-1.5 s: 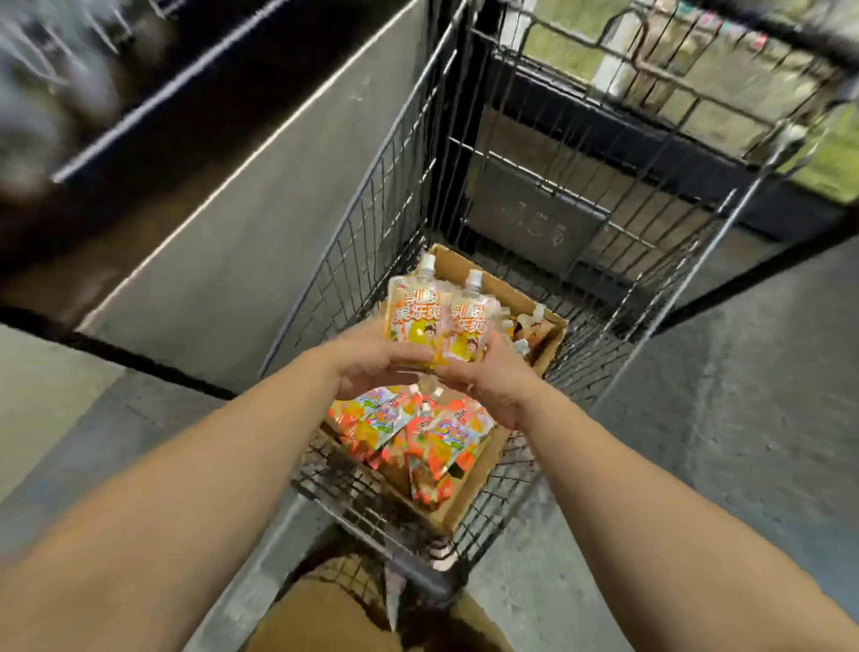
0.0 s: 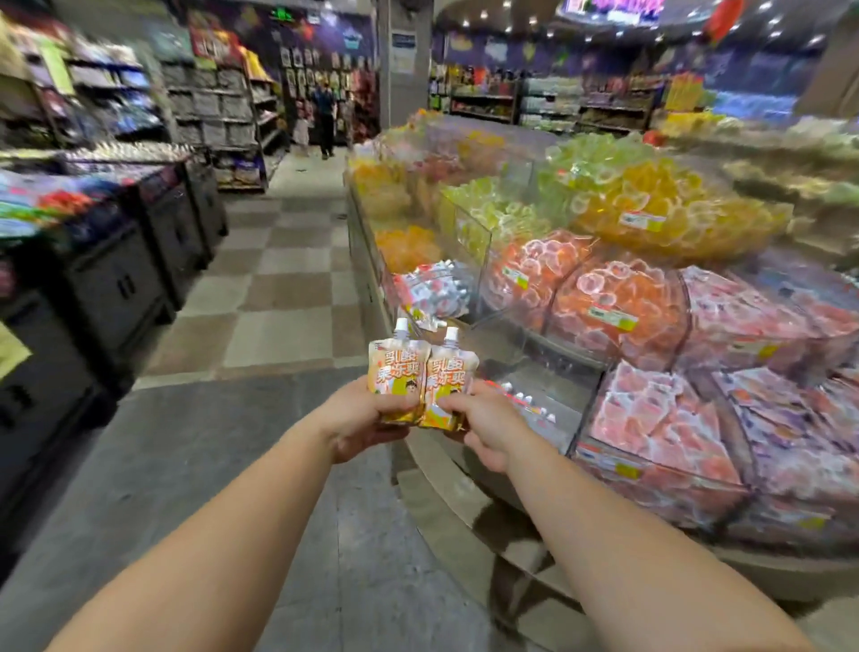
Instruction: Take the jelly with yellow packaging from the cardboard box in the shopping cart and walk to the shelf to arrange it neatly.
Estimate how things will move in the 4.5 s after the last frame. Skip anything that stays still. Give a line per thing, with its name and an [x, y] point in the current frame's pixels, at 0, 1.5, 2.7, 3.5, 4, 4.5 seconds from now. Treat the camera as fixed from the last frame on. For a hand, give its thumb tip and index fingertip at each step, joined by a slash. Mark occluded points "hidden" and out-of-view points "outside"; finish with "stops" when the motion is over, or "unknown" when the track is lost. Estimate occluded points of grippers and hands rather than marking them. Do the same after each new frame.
yellow jelly pouch: [397, 376] [409, 248] [427, 326] [426, 321] hidden hidden
yellow jelly pouch: [447, 384] [425, 312] [421, 313] [416, 310] hidden hidden
left hand: [419, 400]/[419, 382] [414, 263]/[421, 264] [413, 327]/[437, 328] [446, 308]/[464, 308] [542, 435]/[584, 426] outside
right hand: [438, 409]/[432, 389] [414, 328]/[420, 331] [425, 337]/[450, 341] [437, 313]/[450, 315] [552, 435]/[598, 444] unknown

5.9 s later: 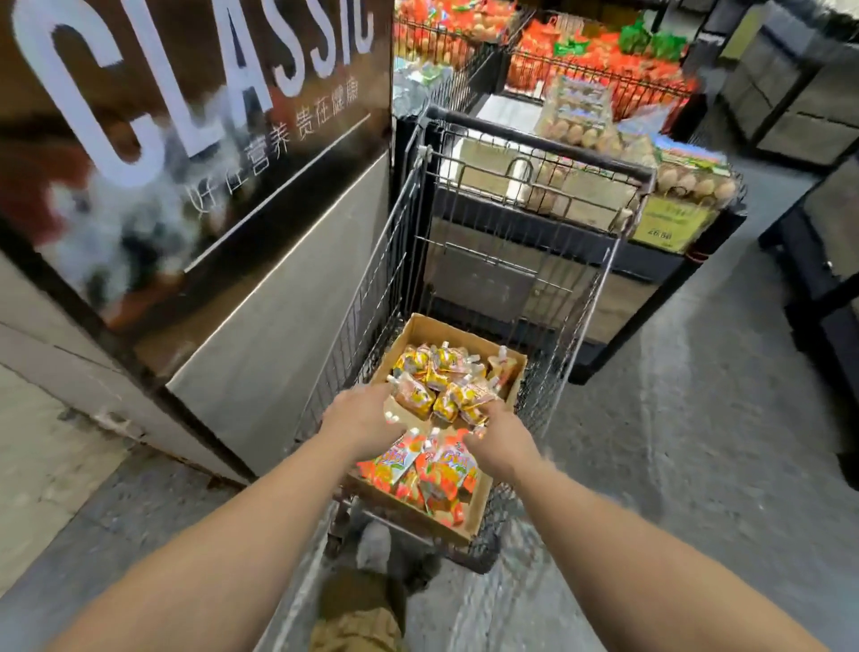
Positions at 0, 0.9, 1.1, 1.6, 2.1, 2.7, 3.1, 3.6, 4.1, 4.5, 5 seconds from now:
yellow jelly pouch: [472, 397] [471, 388] [458, 386] [415, 398] [415, 379] [352, 445] outside hidden hidden hidden hidden
yellow jelly pouch: hidden [484, 372] [484, 372] [479, 391] [441, 391] [410, 430] outside hidden hidden hidden hidden
left hand: [409, 425]/[394, 392] [439, 397]/[425, 386] [449, 385]/[438, 385] [424, 407]/[423, 408] [432, 392]/[431, 390] [381, 450]/[379, 435] outside unknown
right hand: [460, 433]/[479, 405] [464, 389]/[481, 398] [448, 392]/[461, 402] [464, 405]/[485, 409] [434, 414]/[443, 400] [389, 447]/[392, 423] outside unknown

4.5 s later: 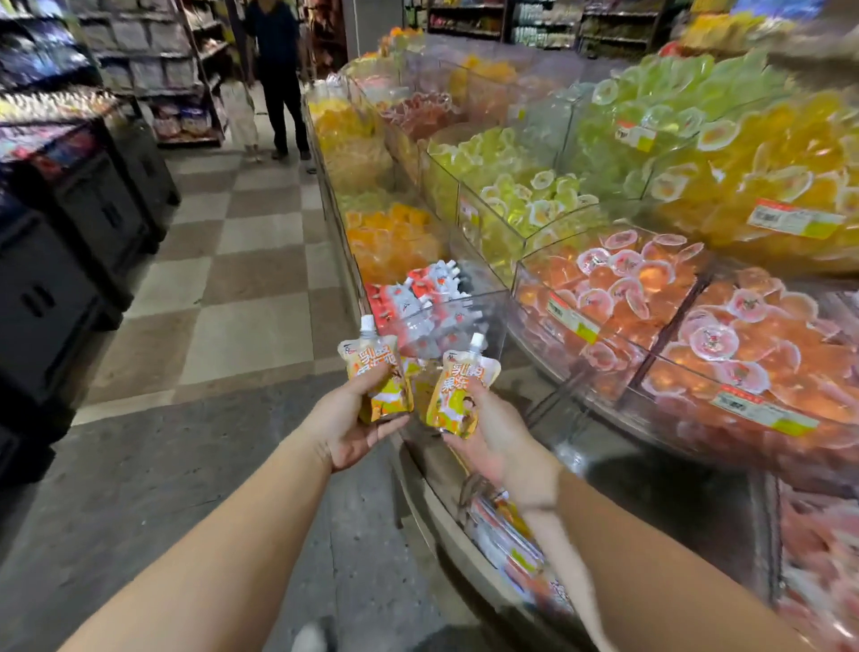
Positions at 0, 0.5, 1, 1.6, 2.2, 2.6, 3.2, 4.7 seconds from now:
yellow jelly pouch: [377, 376] [448, 327] [464, 363] [471, 374] [464, 431] [460, 439] [462, 434] hidden
yellow jelly pouch: [460, 391] [439, 394] [432, 399] [429, 400] [435, 397] [430, 395] [432, 401] hidden
left hand: [388, 369]/[399, 372] [450, 323]/[459, 323] [469, 358]/[473, 363] [473, 371]/[477, 374] [438, 431]/[482, 405] [438, 428]/[477, 406] [433, 426]/[470, 411] unknown
right hand: [461, 379]/[447, 384] [455, 413]/[455, 423] [448, 421]/[460, 416] [477, 413]/[465, 407] [473, 444]/[501, 439] [479, 435]/[502, 430] [466, 438]/[483, 431] unknown

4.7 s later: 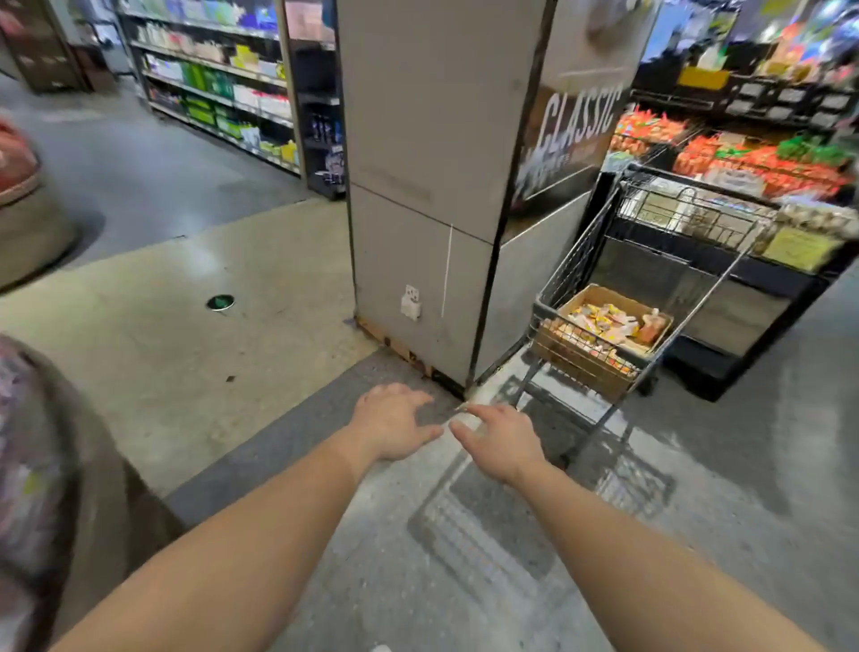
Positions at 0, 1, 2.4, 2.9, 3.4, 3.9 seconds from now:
yellow jelly pouch: hidden [634, 269] [618, 321] [583, 310] [593, 274] [545, 288]
yellow jelly pouch: hidden hidden [616, 312] [612, 319] [616, 273] [557, 280]
left hand: [445, 426]/[431, 396] [604, 279]/[589, 281] [605, 319]/[594, 321] [585, 320]/[583, 323] [604, 281]/[598, 284] [554, 296]/[548, 294]
right hand: [451, 419]/[465, 404] [619, 279]/[625, 288] [611, 327]/[615, 331] [605, 312]/[607, 330] [606, 281]/[606, 281] [564, 311]/[541, 304]

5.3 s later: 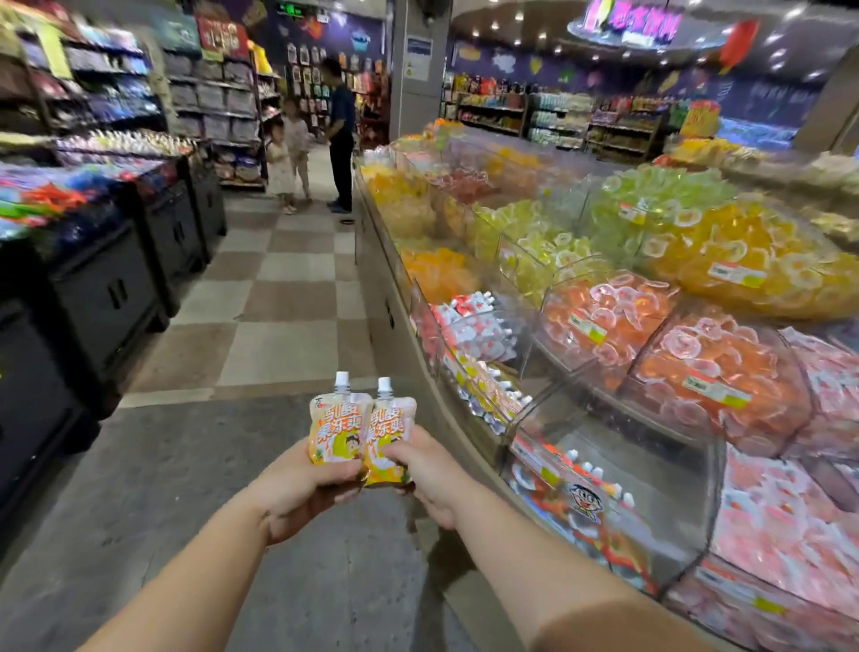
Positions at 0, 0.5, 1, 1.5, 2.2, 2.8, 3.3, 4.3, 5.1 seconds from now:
yellow jelly pouch: [340, 430] [391, 328] [460, 288] [495, 281] [514, 294] [534, 379] [527, 372] hidden hidden
yellow jelly pouch: [388, 436] [412, 336] [516, 317] [510, 334] [503, 314] [515, 348] [513, 347] hidden hidden
left hand: [368, 481]/[374, 443] [394, 355]/[403, 344] [464, 307]/[467, 299] [488, 293]/[501, 288] [507, 302]/[518, 296] [508, 362]/[514, 354] [503, 364]/[514, 354] outside unknown
right hand: [382, 454]/[372, 433] [394, 354]/[415, 356] [509, 343]/[522, 340] [504, 363]/[511, 369] [540, 344]/[540, 354] [525, 378]/[532, 384] [516, 370]/[528, 381] outside unknown

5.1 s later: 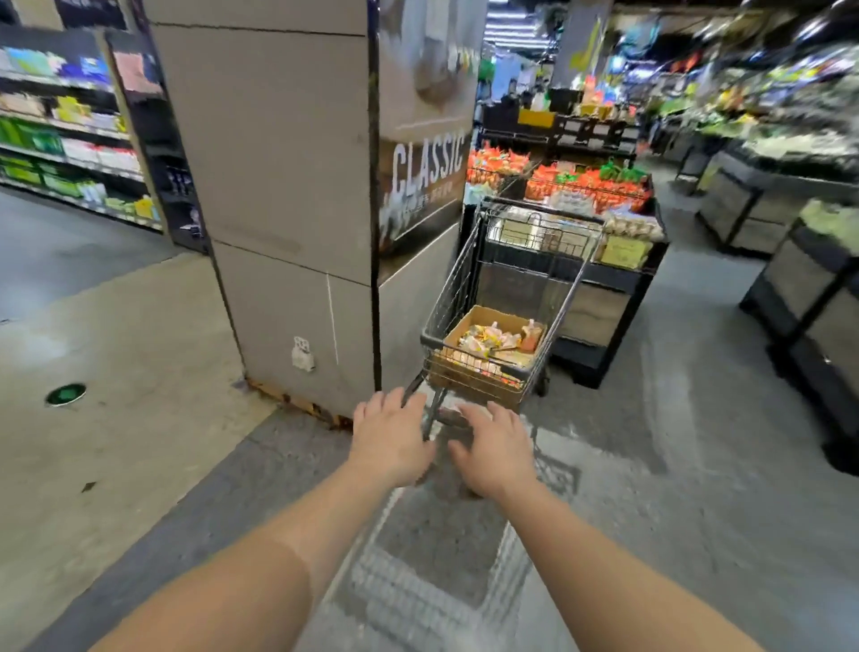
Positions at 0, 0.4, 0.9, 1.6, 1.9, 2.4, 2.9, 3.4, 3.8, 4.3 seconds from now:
yellow jelly pouch: hidden hidden [492, 337] [492, 337] [490, 336] [473, 335] [465, 349] [471, 306] [447, 296] [352, 430]
yellow jelly pouch: hidden [473, 347] [473, 347] [473, 347] [473, 347] [483, 346] [479, 354] [487, 305] [455, 295] [324, 403]
left hand: [439, 434]/[422, 389] [495, 358]/[483, 329] [490, 306]/[478, 293] [483, 309]/[472, 308] [478, 331]/[466, 330] [482, 335]/[479, 333] [474, 345]/[469, 349] [486, 304]/[478, 305] [466, 297]/[457, 291] [385, 409]/[350, 414]
right hand: [449, 438]/[460, 403] [502, 361]/[512, 342] [513, 305]/[518, 297] [495, 316]/[502, 319] [485, 331]/[498, 338] [483, 337]/[480, 335] [481, 347]/[482, 347] [484, 303]/[482, 299] [471, 301]/[457, 291] [384, 403]/[368, 390]

